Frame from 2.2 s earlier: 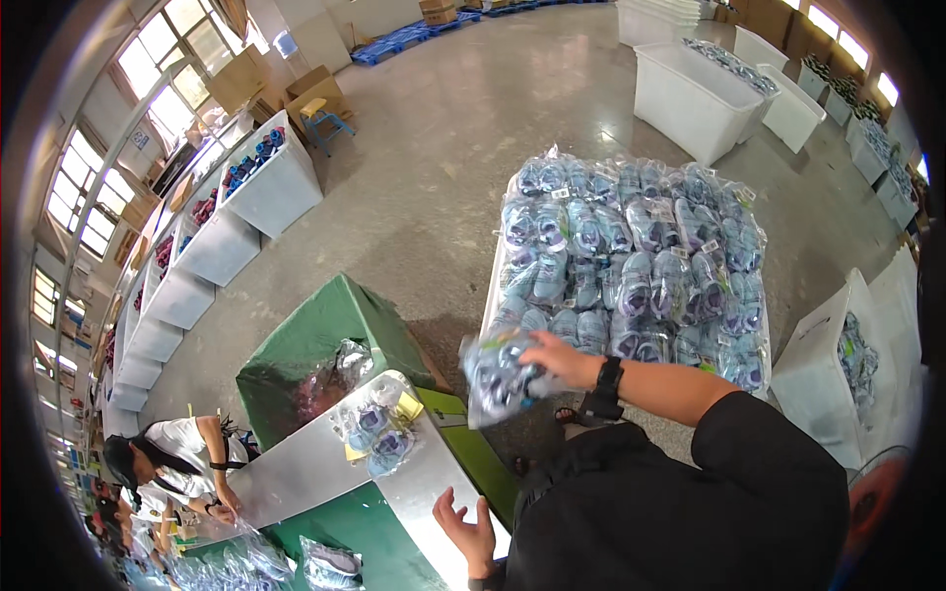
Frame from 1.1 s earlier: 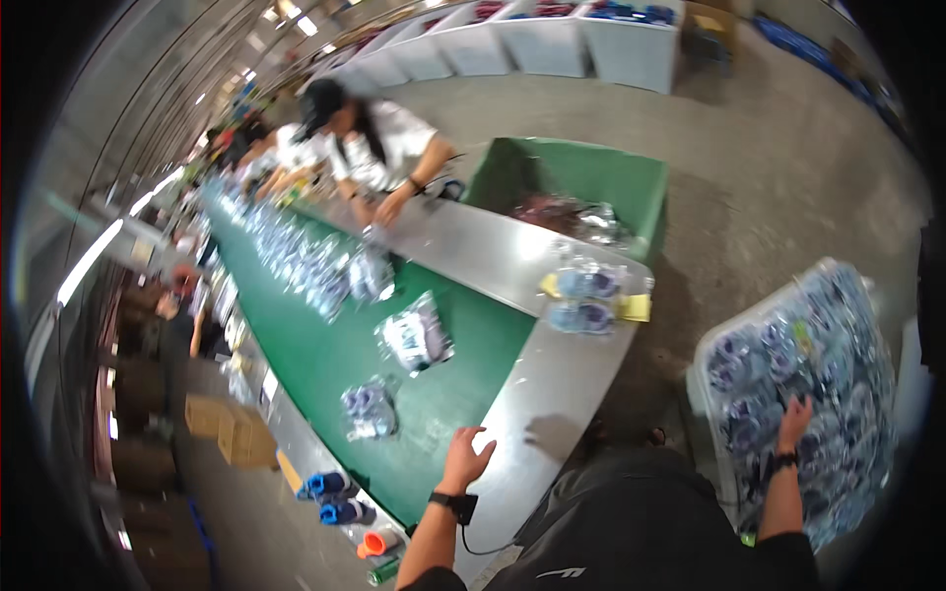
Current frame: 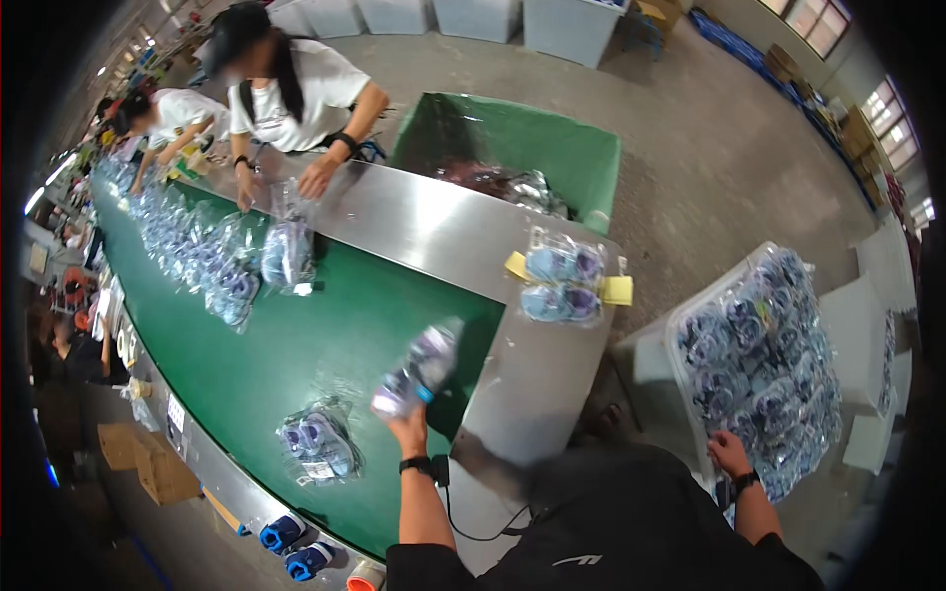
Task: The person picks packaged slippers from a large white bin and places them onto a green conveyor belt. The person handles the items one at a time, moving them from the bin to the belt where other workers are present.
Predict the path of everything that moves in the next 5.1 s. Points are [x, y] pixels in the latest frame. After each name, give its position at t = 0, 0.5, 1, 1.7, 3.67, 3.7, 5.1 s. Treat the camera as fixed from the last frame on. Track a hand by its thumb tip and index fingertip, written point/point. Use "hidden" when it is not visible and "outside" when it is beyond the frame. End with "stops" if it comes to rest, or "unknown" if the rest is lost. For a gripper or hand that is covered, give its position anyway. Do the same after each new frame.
bagged pair of blue slippers: [418, 369] [502, 390] [676, 412] [782, 365] [763, 364] stops
bagged pair of blue slippers: [318, 443] [318, 443] [318, 443] [318, 443] [413, 420] [421, 417] [776, 504]
left hand: [417, 396]/[382, 385] [484, 408]/[448, 390] [639, 418]/[624, 380] [610, 434]/[596, 419] [394, 427]/[386, 412] [401, 422]/[391, 405] [637, 434]/[641, 420]
right hand: [709, 444]/[711, 437] [674, 413]/[673, 400] [691, 398]/[666, 386] [780, 386]/[795, 380] [659, 413]/[661, 390] [657, 411]/[658, 389] [758, 529]/[752, 525]

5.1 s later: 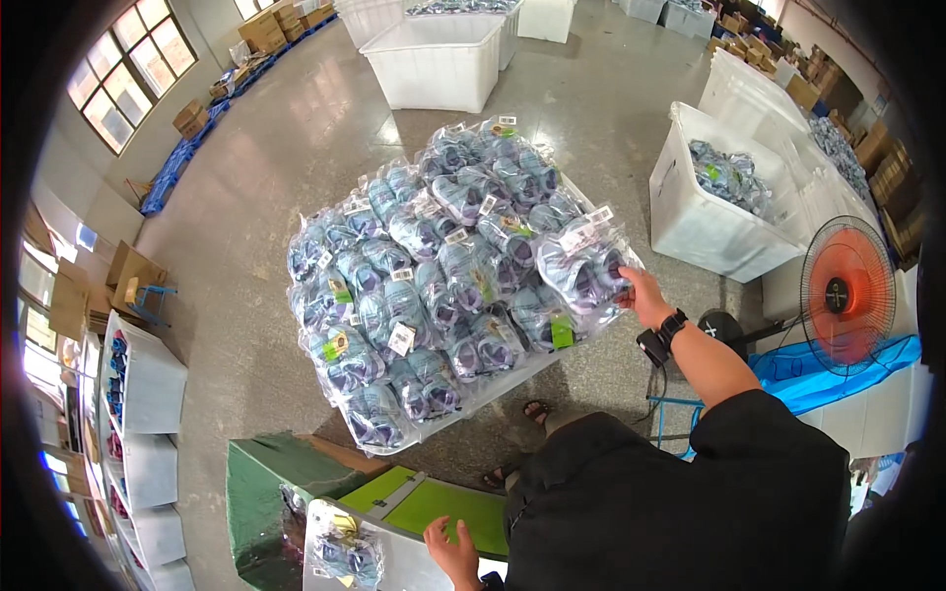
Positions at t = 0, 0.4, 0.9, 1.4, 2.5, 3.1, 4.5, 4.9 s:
bagged pair of blue slippers: [585, 266] [593, 272] [626, 242] [600, 267] hidden hidden [600, 273] [600, 273]
left hand: [461, 526]/[448, 521] [498, 514]/[483, 511] [501, 497]/[483, 492] [502, 516]/[488, 512] outside outside outside outside
right hand: [622, 270]/[617, 272] [607, 283]/[610, 282] [632, 277]/[615, 286] [613, 301]/[610, 268] [523, 331]/[500, 299] [532, 396]/[501, 384] [548, 429]/[524, 414] [504, 450]/[479, 437]

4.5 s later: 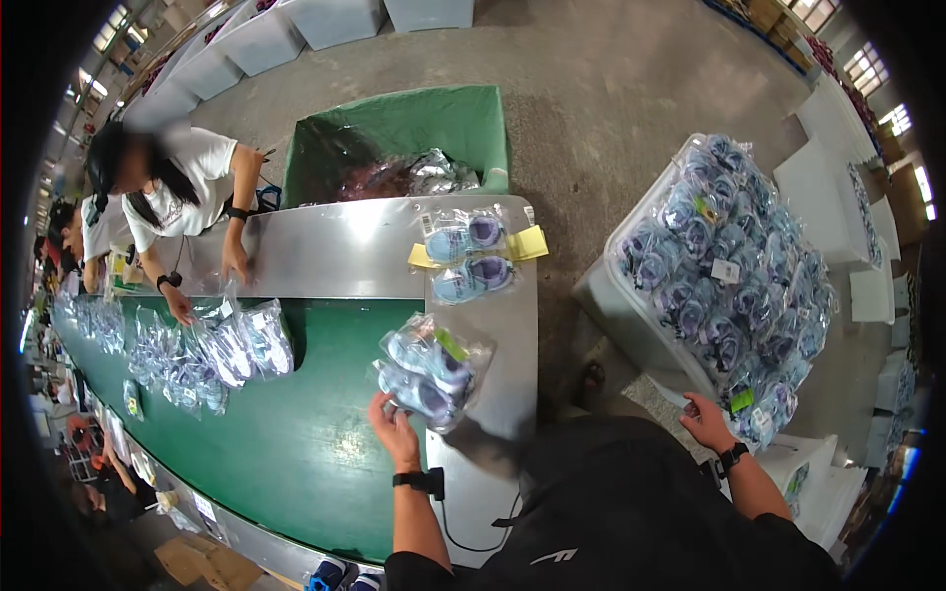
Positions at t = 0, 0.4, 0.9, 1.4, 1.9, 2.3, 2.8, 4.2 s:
bagged pair of blue slippers: [426, 371] [458, 375] [694, 403] [740, 379] [745, 381] [744, 383] [761, 377] [761, 377]
left hand: [402, 412]/[386, 391] [437, 389]/[397, 379] [641, 393]/[636, 343] [608, 377]/[595, 360] [590, 384]/[580, 367] [562, 405]/[553, 391] [559, 411]/[550, 398] [424, 451]/[409, 417]
right hand: [682, 421]/[687, 395] [678, 393]/[680, 366] [682, 350]/[659, 356] [737, 394]/[731, 390] [738, 401]/[739, 398] [738, 402]/[736, 403] [729, 398]/[728, 399] [765, 356]/[775, 335]

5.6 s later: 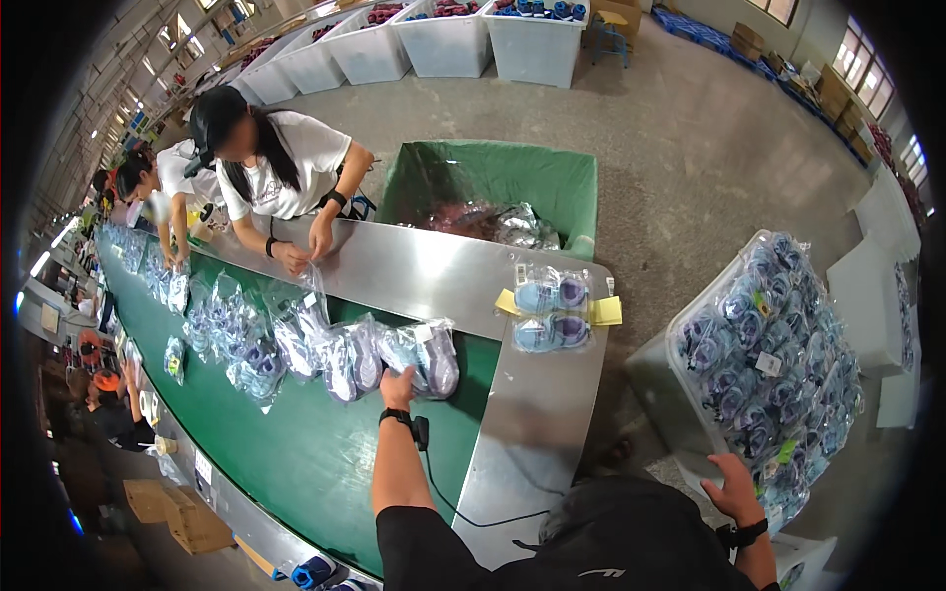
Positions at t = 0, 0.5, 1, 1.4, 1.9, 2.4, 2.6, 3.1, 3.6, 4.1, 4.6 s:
bagged pair of blue slippers: [420, 358] [470, 426] [505, 421] [661, 465] [737, 433] [744, 436] [740, 435] [743, 429] [759, 428] stops
bagged pair of blue slippers: [352, 359] [352, 359] [352, 359] [352, 359] [352, 359] [352, 359] [352, 359] [352, 359] [352, 359] [352, 359] [411, 373]
left hand: [409, 365]/[389, 368] [446, 446]/[438, 429] [489, 454]/[464, 422] [632, 464]/[637, 414] [595, 458]/[590, 435] [551, 456]/[546, 439] [552, 463]/[547, 446] [553, 463]/[548, 447] [532, 451]/[530, 434] [447, 413]/[431, 398] [411, 385]/[375, 386]
right hand: [705, 486]/[714, 459] [693, 479]/[697, 456] [682, 462]/[680, 438] [694, 427]/[671, 407] [756, 457]/[751, 449] [739, 466]/[736, 461] [737, 461]/[732, 458] [752, 450]/[740, 451] [732, 454]/[752, 428] [739, 460]/[752, 440] [725, 468]/[735, 449]

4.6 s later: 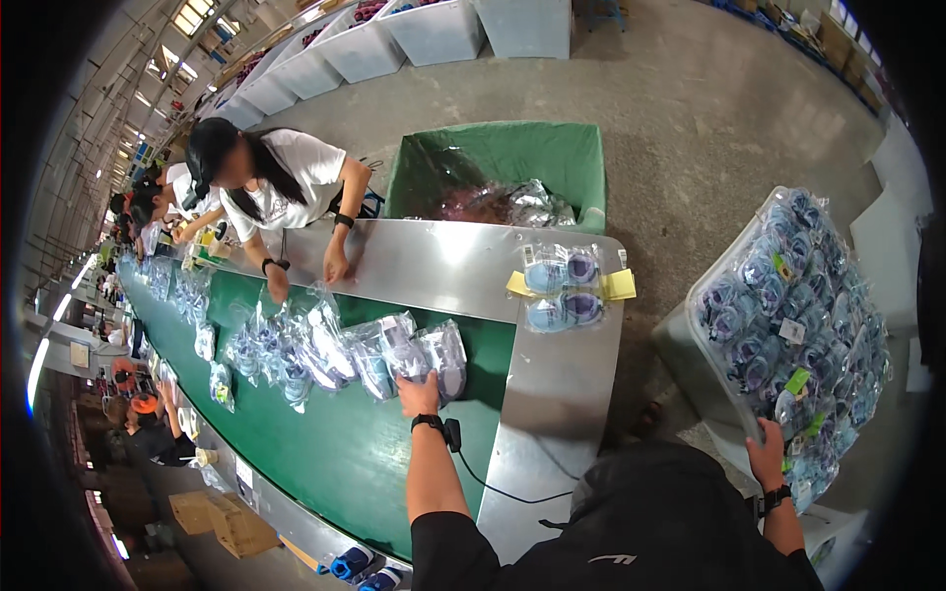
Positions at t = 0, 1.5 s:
bagged pair of blue slippers: [433, 362] [767, 377]
left hand: [434, 374]/[399, 378] [614, 425]/[609, 414]
right hand: [752, 443]/[761, 422] [763, 392]/[758, 385]

